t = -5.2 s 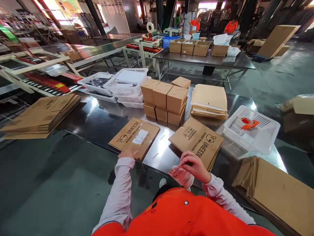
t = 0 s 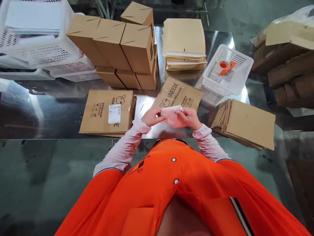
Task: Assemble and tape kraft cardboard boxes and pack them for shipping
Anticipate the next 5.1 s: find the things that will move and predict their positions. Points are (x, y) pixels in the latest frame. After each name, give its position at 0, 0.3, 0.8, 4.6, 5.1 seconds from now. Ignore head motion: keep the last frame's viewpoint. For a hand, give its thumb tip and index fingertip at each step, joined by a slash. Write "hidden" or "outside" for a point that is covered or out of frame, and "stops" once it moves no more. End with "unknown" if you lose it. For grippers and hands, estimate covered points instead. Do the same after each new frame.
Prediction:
strip of white shipping labels: (172, 115) (174, 110) (168, 127) (98, 161) (151, 129)
left hand: (168, 118)/(169, 112) (162, 117)/(161, 114) (169, 114)/(166, 105) (104, 160)/(107, 158) (151, 123)/(152, 124)
right hand: (176, 112)/(178, 117) (181, 103)/(179, 107) (166, 113)/(168, 108) (105, 118)/(107, 117) (150, 123)/(152, 121)

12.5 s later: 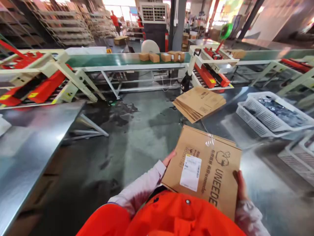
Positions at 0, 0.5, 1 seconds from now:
flat UNEEDE kraft box: (204, 169) (159, 123) (129, 90)

